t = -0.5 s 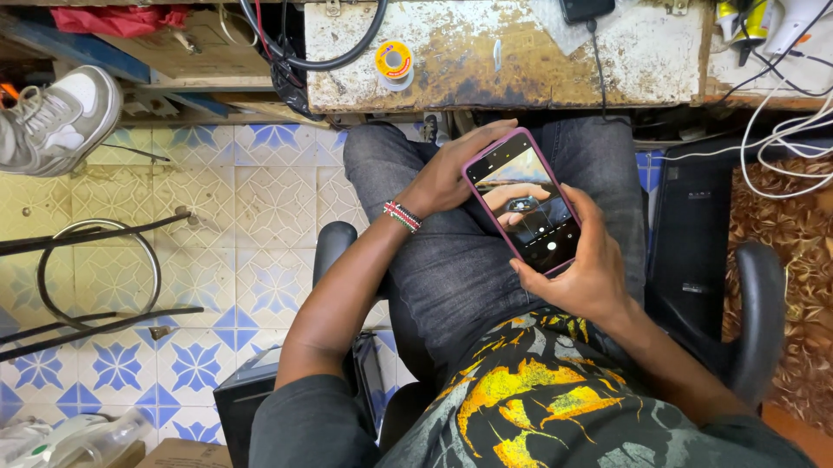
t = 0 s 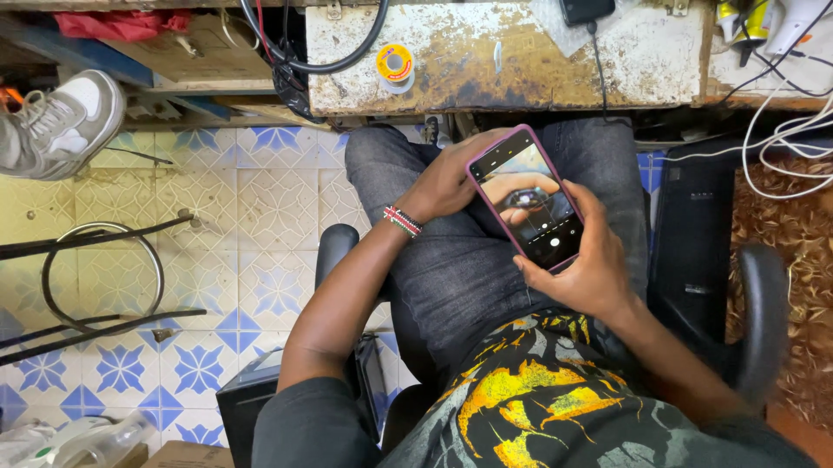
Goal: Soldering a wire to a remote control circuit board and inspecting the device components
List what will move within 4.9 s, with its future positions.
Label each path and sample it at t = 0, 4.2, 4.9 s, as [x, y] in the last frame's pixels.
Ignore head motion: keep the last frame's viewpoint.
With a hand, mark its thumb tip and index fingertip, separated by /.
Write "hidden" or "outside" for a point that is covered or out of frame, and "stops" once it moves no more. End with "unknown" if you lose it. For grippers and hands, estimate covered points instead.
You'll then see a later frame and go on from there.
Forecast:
smartphone in a pink case: [527, 200] [464, 54] [464, 54]
left hand: [499, 165]/[513, 133] [449, 136]/[462, 138] [463, 137]/[472, 130]
right hand: [521, 261]/[571, 178] outside [479, 121]/[517, 48]

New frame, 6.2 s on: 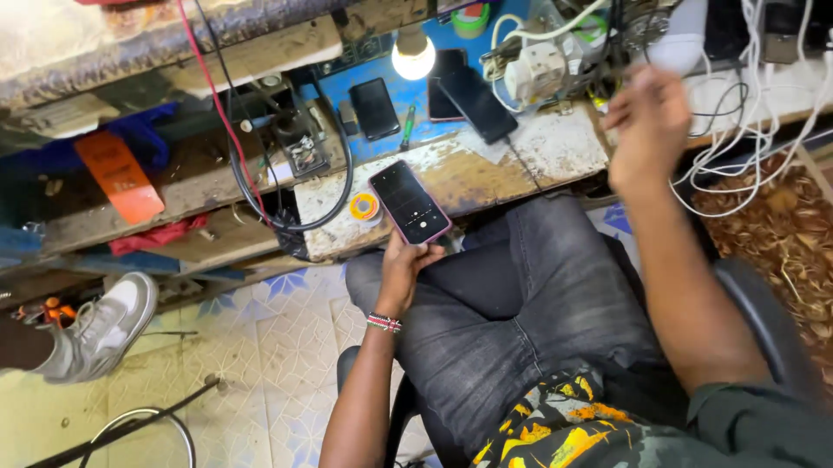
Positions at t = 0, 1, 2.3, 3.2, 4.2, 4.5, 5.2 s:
smartphone in a pink case: [410, 203] [409, 204] [430, 199] [430, 197] [420, 215] stops
left hand: [422, 248]/[420, 226] [426, 244]/[422, 223] [443, 251]/[433, 218] [440, 247]/[424, 210] [415, 219]/[424, 228] stops
right hand: [638, 72]/[636, 72] [615, 86]/[619, 77] [448, 162]/[401, 209] [450, 174]/[413, 180] [427, 222]/[412, 198] stops

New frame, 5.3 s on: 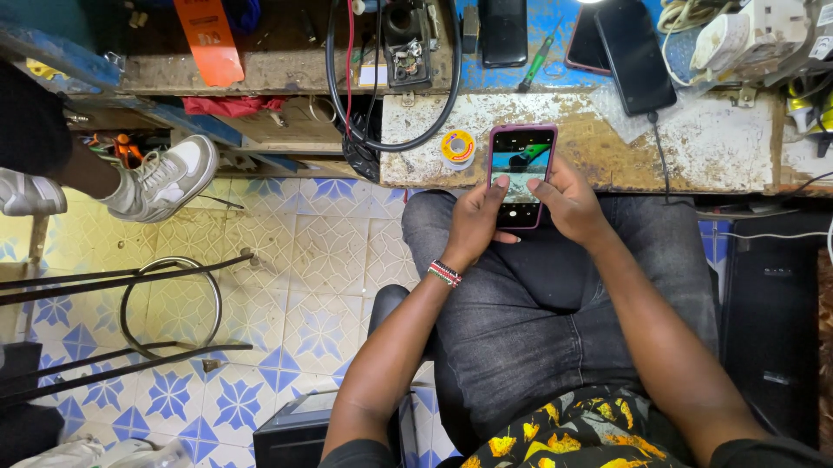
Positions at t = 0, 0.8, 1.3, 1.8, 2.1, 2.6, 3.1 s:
left hand: [502, 179]/[511, 194] [508, 184]/[514, 190] [511, 185]/[515, 188] [497, 178]/[510, 180] [495, 176]/[511, 180] [475, 169]/[501, 177] [482, 174]/[504, 196]
right hand: [530, 184]/[520, 153] [517, 194]/[515, 158] [517, 189]/[515, 158] [532, 183]/[521, 152] [538, 181]/[525, 150] [527, 208]/[538, 165] [512, 259]/[526, 222]

